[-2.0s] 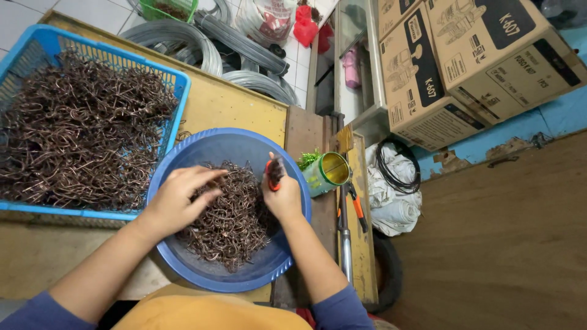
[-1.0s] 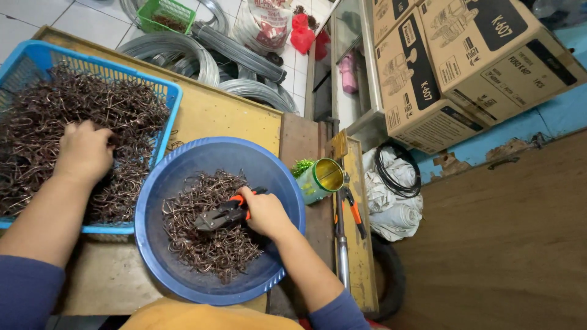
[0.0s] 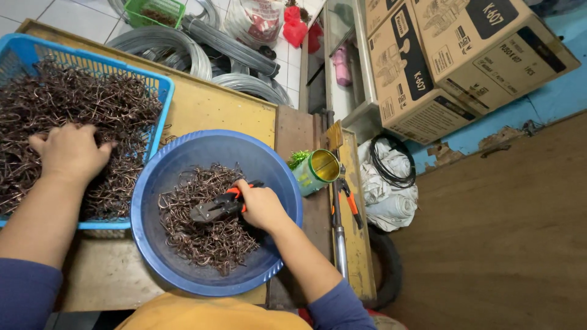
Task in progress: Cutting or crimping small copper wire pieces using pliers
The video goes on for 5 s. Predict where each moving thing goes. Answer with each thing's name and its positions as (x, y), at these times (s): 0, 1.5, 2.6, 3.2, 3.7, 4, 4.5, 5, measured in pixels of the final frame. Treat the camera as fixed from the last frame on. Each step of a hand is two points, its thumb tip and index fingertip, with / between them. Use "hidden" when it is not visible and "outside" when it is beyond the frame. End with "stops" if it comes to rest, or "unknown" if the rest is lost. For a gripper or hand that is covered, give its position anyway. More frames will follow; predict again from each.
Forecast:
orange-handled cutting pliers: (227, 203) (225, 204) (244, 171) (241, 177) (246, 174) (247, 173) (246, 171) (249, 167)
small bunch of bent copper wire: hidden hidden (193, 179) (195, 187) (200, 199) (203, 199) (197, 193) (200, 186)
left hand: (114, 143)/(94, 142) (108, 136)/(102, 126) (195, 180)/(201, 173) (199, 194)/(199, 185) (205, 207)/(205, 202) (207, 207)/(210, 202) (201, 200)/(198, 195) (201, 189)/(201, 183)
right hand: (246, 206)/(237, 191) (243, 205)/(235, 188) (249, 196)/(252, 173) (245, 192)/(251, 193) (242, 195)/(254, 195) (247, 190)/(257, 197) (244, 189)/(254, 198) (247, 185)/(253, 189)

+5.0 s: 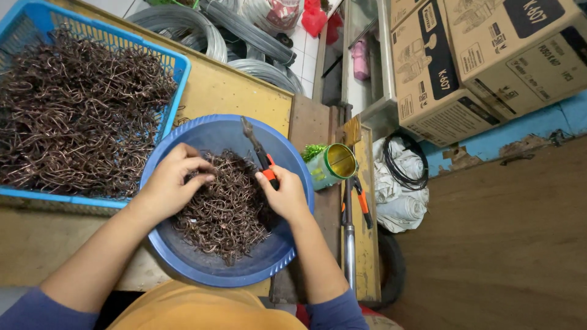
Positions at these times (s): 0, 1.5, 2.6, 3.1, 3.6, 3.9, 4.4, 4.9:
orange-handled cutting pliers: (261, 157) (254, 158) (255, 159) (245, 163) (242, 165) (237, 166) stops
small bunch of bent copper wire: (210, 172) (206, 167) (207, 162) (198, 159) stops
left hand: (211, 176)/(211, 170) (202, 177)/(203, 150) (205, 172)/(205, 164) (194, 165)/(193, 158) (191, 164)/(194, 159) (191, 164)/(194, 158) (187, 161)/(190, 156) (188, 158)/(190, 153)
right hand: (258, 175)/(264, 180) (252, 178)/(257, 172) (252, 182)/(257, 173) (247, 187)/(257, 176) (242, 186)/(255, 176) (241, 192)/(256, 185) (241, 190)/(256, 183) (242, 194)/(258, 185)

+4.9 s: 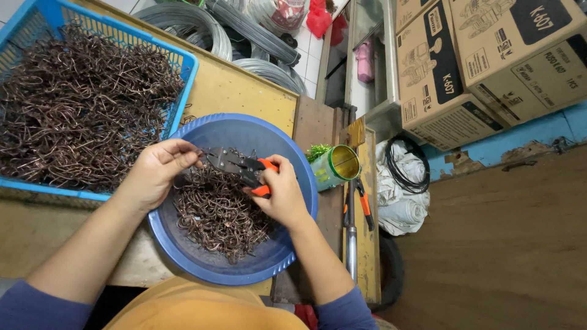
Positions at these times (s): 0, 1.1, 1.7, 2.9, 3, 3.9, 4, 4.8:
orange-handled cutting pliers: (243, 167) (242, 166) (241, 167) (239, 169) (239, 169) (234, 177) (234, 176) (259, 159)
left hand: (195, 155)/(197, 149) (201, 157)/(202, 146) (205, 160)/(205, 149) (199, 156)/(187, 130) (202, 156)/(204, 136) (187, 165)/(190, 161) (187, 166)/(190, 161) (194, 171)/(199, 163)
right hand: (247, 192)/(263, 183) (257, 192)/(258, 161) (253, 193)/(253, 170) (250, 189)/(256, 178) (253, 189)/(257, 177) (250, 195)/(254, 184) (249, 194)/(255, 184) (265, 178)/(272, 170)

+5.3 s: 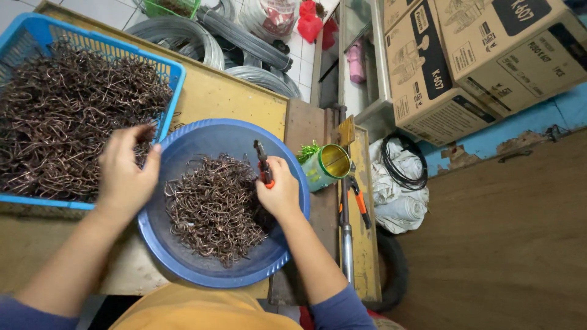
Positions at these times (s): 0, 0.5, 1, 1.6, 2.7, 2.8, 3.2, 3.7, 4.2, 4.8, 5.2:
orange-handled cutting pliers: (263, 165) (234, 184) (231, 193) (230, 195) (229, 196) (229, 198) (232, 195) (233, 197) (236, 192) (240, 187) (257, 171)
small bunch of bent copper wire: hidden hidden hidden (95, 133) (206, 163) (206, 163) (202, 162) (199, 158) (198, 156) (210, 164) (229, 186)
left hand: (154, 148)/(145, 128) (124, 168)/(102, 152) (114, 158)/(107, 149) (106, 133)/(89, 117) (208, 169)/(208, 157) (205, 170)/(203, 151) (200, 170)/(202, 159) (199, 165)/(199, 157) (193, 165)/(201, 160) (208, 165)/(210, 166) (228, 195)/(226, 194)
right hand: (261, 180)/(259, 171) (250, 198)/(243, 181) (248, 203)/(241, 185) (247, 203)/(242, 188) (251, 206)/(241, 183) (251, 207)/(242, 184) (254, 203)/(243, 178) (255, 202)/(242, 179) (255, 200)/(244, 178) (257, 196)/(248, 173) (264, 187)/(262, 161)

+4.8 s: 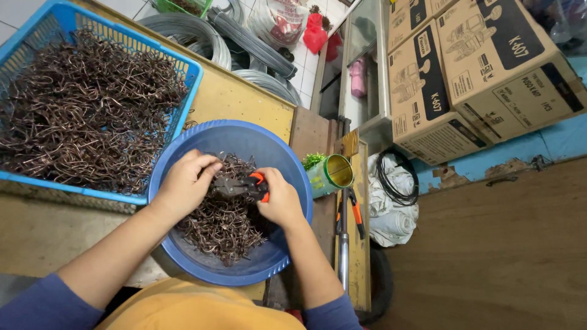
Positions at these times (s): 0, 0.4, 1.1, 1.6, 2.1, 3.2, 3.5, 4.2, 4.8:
orange-handled cutting pliers: (246, 187) (263, 173) (258, 179) (254, 180) (251, 181) (242, 180) (242, 179) (243, 176) (241, 174)
small bunch of bent copper wire: (220, 162) (237, 185) (234, 188) (234, 187) (232, 187) (219, 165) stops
left hand: (218, 163)/(219, 164) (236, 194)/(234, 193) (238, 199)/(227, 201) (235, 196)/(231, 197) (235, 198)/(227, 195) (217, 169)/(214, 172) (217, 172)/(213, 174) (216, 169)/(213, 174) (213, 165)/(213, 172)
right hand: (262, 198)/(255, 174) (269, 189)/(270, 164) (264, 194)/(263, 167) (262, 193)/(261, 167) (259, 198)/(258, 172) (243, 204)/(257, 202) (248, 200)/(254, 197) (253, 198)/(257, 190) (250, 197)/(255, 192)

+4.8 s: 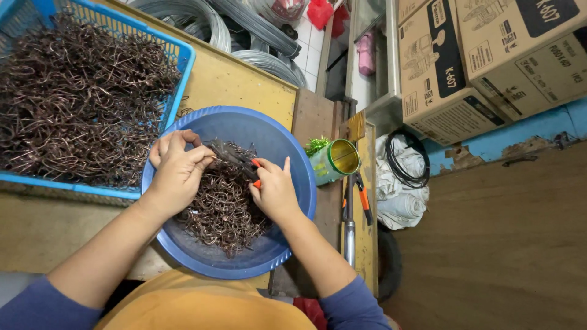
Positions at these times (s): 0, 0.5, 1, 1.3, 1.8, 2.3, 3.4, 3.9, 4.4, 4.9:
left hand: (209, 156)/(210, 163) (216, 162)/(214, 166) (221, 166)/(219, 168) (219, 162)/(215, 163) (209, 155)/(206, 158) (217, 163)/(214, 164) (222, 170)/(218, 168) (219, 167)/(216, 167) (215, 162)/(212, 163) (216, 159)/(210, 162)
right hand: (252, 186)/(256, 181) (256, 184)/(261, 177) (258, 187)/(258, 161) (255, 185)/(255, 169) (239, 198)/(255, 155) (260, 189)/(260, 157) (254, 188)/(260, 160) (251, 185)/(257, 163) (252, 186)/(257, 170) (255, 184)/(256, 159)

